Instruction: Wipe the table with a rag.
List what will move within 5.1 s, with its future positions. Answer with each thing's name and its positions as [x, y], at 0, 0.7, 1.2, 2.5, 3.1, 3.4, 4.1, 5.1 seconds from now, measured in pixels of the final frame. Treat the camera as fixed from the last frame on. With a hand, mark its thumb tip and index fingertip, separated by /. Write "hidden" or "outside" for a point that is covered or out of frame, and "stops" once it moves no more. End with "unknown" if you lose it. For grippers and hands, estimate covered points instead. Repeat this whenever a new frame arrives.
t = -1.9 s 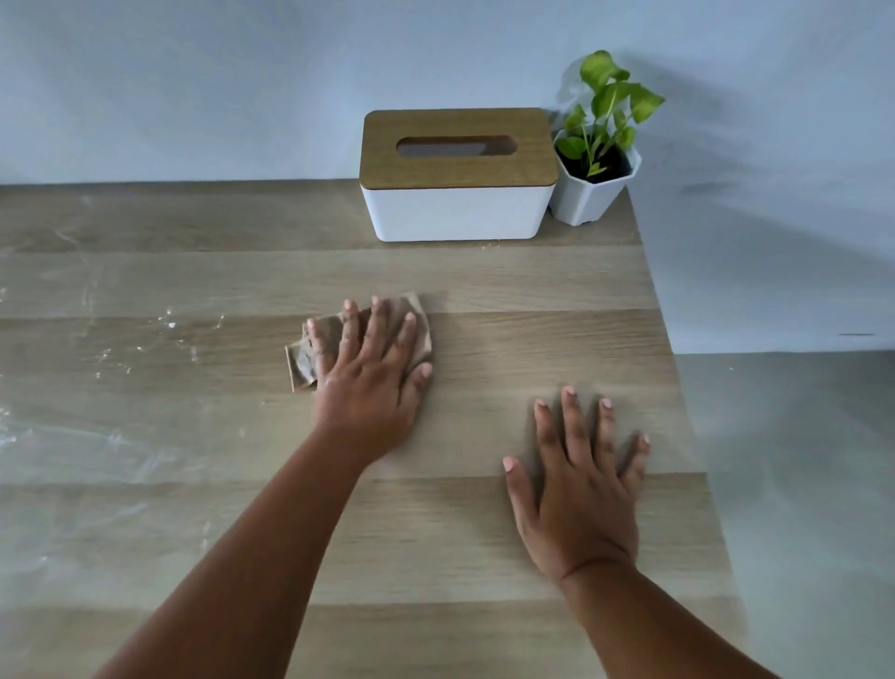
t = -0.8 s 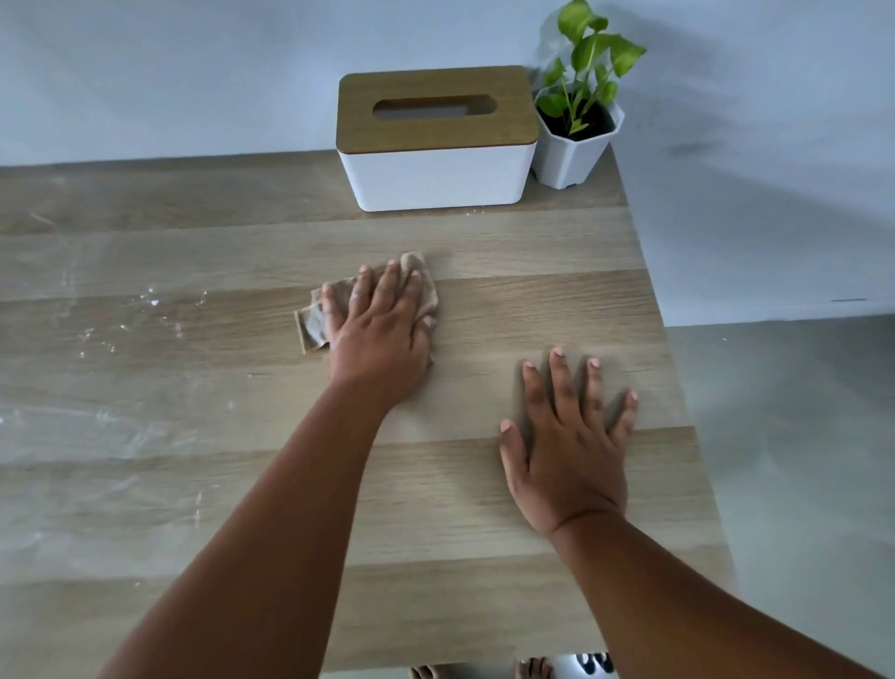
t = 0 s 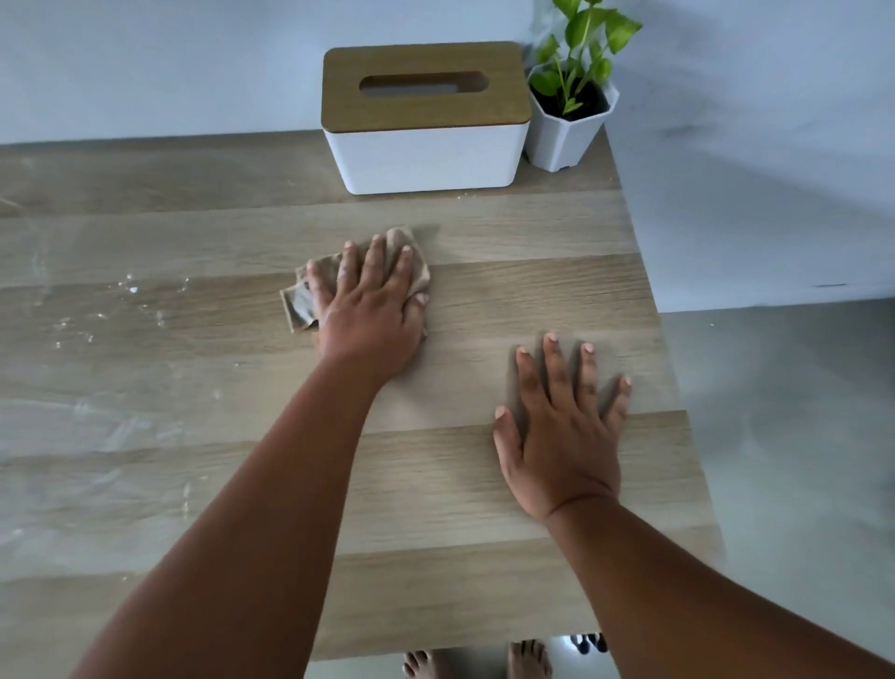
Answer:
beige cleaning rag: [359, 284] [314, 326] [321, 420] [349, 519] [183, 594] [113, 541] [112, 481] [179, 370]
left hand: [419, 296]/[405, 255] [374, 334]/[356, 284] [362, 474]/[374, 396] [406, 567]/[404, 487] [264, 620]/[240, 538] [205, 534]/[147, 469] [159, 514]/[171, 444] [232, 395]/[231, 338]
right hand: [505, 408]/[528, 350] [505, 408]/[526, 350] [507, 411]/[525, 353] [489, 437]/[490, 393] [365, 463]/[372, 423] [332, 421]/[361, 370] [332, 417]/[368, 360] [335, 418]/[371, 359]

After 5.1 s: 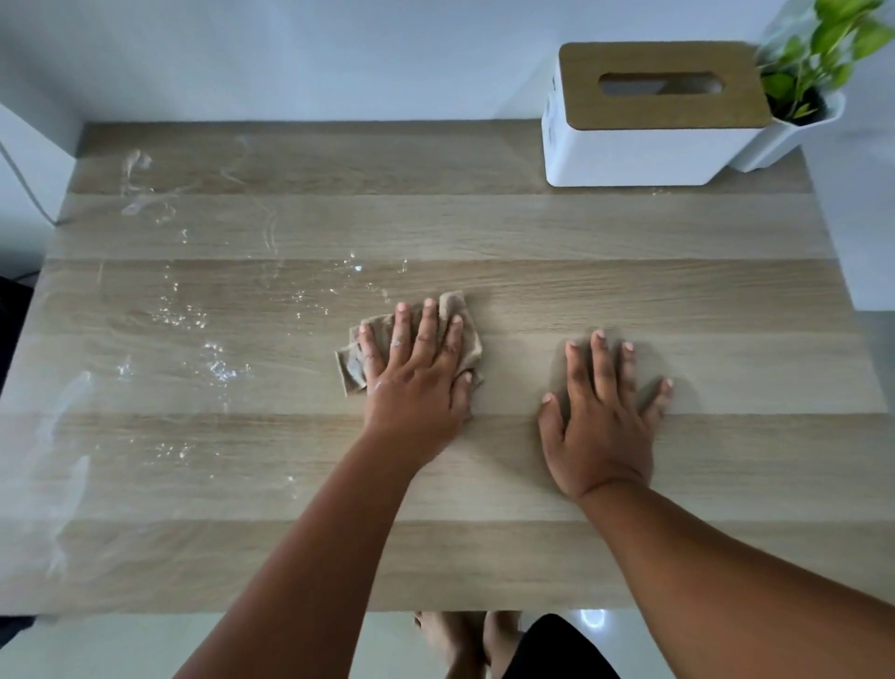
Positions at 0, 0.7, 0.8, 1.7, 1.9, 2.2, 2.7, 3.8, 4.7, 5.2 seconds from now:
beige cleaning rag: [413, 346] [387, 298] [404, 313] [386, 317] [350, 260] [446, 259] [359, 242] [431, 187] [458, 272] [360, 290]
left hand: [465, 372]/[453, 319] [438, 304]/[418, 259] [453, 338]/[443, 293] [411, 347]/[428, 312] [388, 268]/[380, 228] [479, 286]/[495, 245] [403, 255]/[396, 216] [469, 206]/[471, 166] [493, 314]/[496, 266] [406, 315]/[396, 269]

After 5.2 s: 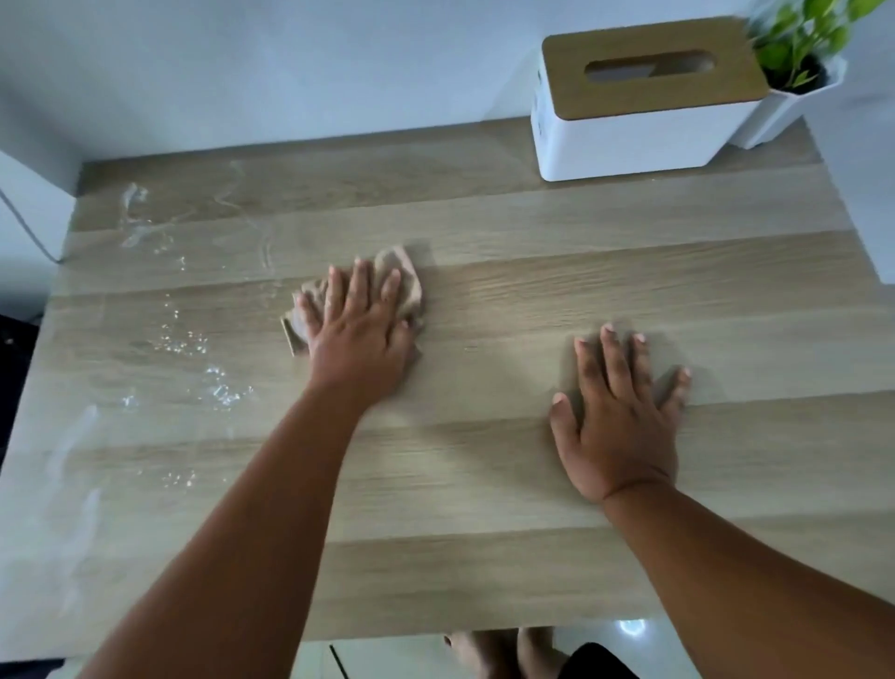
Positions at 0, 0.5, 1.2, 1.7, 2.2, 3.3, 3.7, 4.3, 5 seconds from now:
beige cleaning rag: [357, 302] [426, 367] [433, 180] [460, 287] [443, 433] [243, 551] [254, 468] [201, 493] [184, 503]
left hand: [405, 324]/[392, 278] [462, 415]/[465, 356] [484, 198]/[468, 165] [507, 324]/[500, 275] [493, 478]/[482, 414] [308, 573]/[285, 510] [311, 475]/[288, 426] [257, 507]/[237, 450] [238, 538]/[231, 470]
right hand: [562, 398]/[586, 340] [563, 400]/[585, 344] [561, 403]/[585, 343] [561, 397]/[585, 341] [560, 399]/[580, 346] [409, 456]/[432, 396] [412, 454]/[435, 391] stops

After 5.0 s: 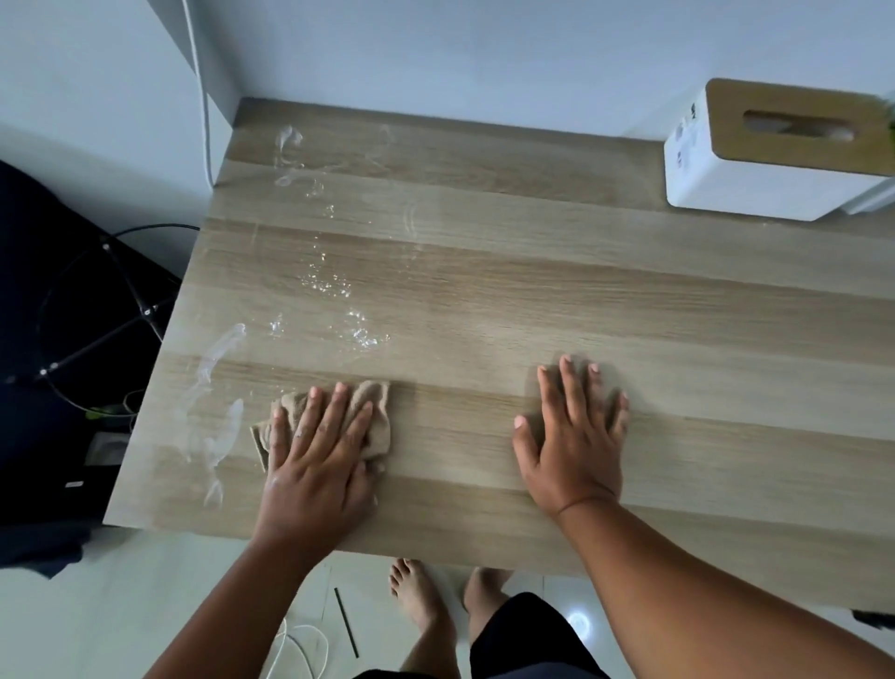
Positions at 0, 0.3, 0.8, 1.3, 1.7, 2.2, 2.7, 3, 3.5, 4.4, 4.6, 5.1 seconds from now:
beige cleaning rag: [324, 426] [391, 405] [245, 423] [190, 462] [251, 408] [185, 398] [208, 397] [250, 332] [243, 374] [346, 358] [329, 406] [349, 378]
left hand: [367, 465]/[363, 405] [427, 452]/[432, 390] [290, 445]/[275, 384] [243, 496]/[239, 430] [292, 442]/[294, 380] [222, 418]/[217, 357] [240, 426]/[251, 366] [289, 353]/[284, 298] [284, 398]/[277, 339] [393, 394]/[386, 337] [359, 450]/[369, 394] [392, 415]/[388, 355]

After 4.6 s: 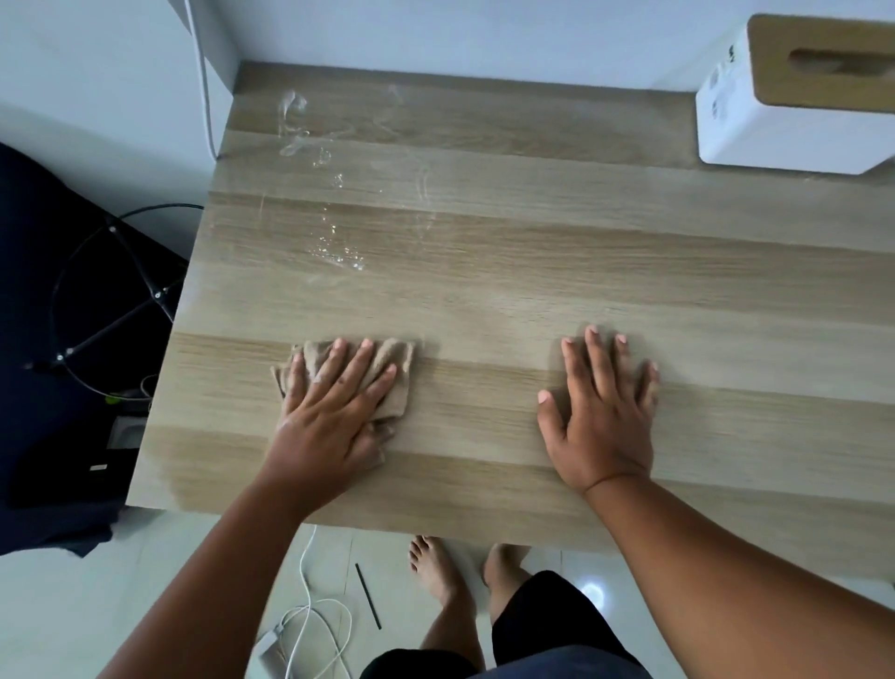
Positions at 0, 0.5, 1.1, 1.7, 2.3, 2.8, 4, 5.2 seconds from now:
beige cleaning rag: [345, 382] [365, 354] [308, 341] [251, 406] [453, 409] [259, 395] [271, 361] [237, 250]
left hand: [378, 427]/[386, 370] [411, 391]/[404, 330] [364, 358]/[331, 302] [304, 438]/[287, 379] [497, 459]/[498, 393] [309, 423]/[292, 365] [308, 408]/[313, 346] [277, 266]/[274, 227]
right hand: [549, 394]/[575, 340] [548, 395]/[574, 341] [548, 395]/[574, 341] [549, 394]/[575, 340] [550, 395]/[574, 341] [551, 394]/[576, 340] [516, 318]/[523, 287] [476, 297]/[505, 252]

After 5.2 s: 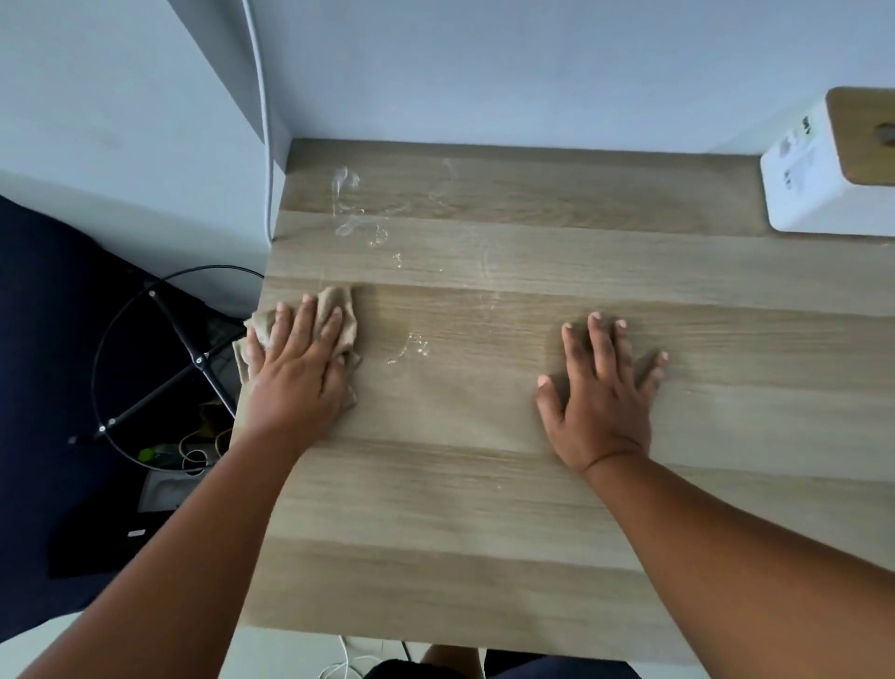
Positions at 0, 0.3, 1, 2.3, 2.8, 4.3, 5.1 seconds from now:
beige cleaning rag: [299, 340] [398, 320] [394, 317] [368, 436] [340, 272] [421, 249] [387, 205]
left hand: [341, 356]/[334, 312] [438, 349]/[438, 304] [436, 339]/[434, 294] [384, 483]/[403, 427] [385, 291]/[372, 243] [463, 276]/[456, 230] [427, 224]/[418, 186]

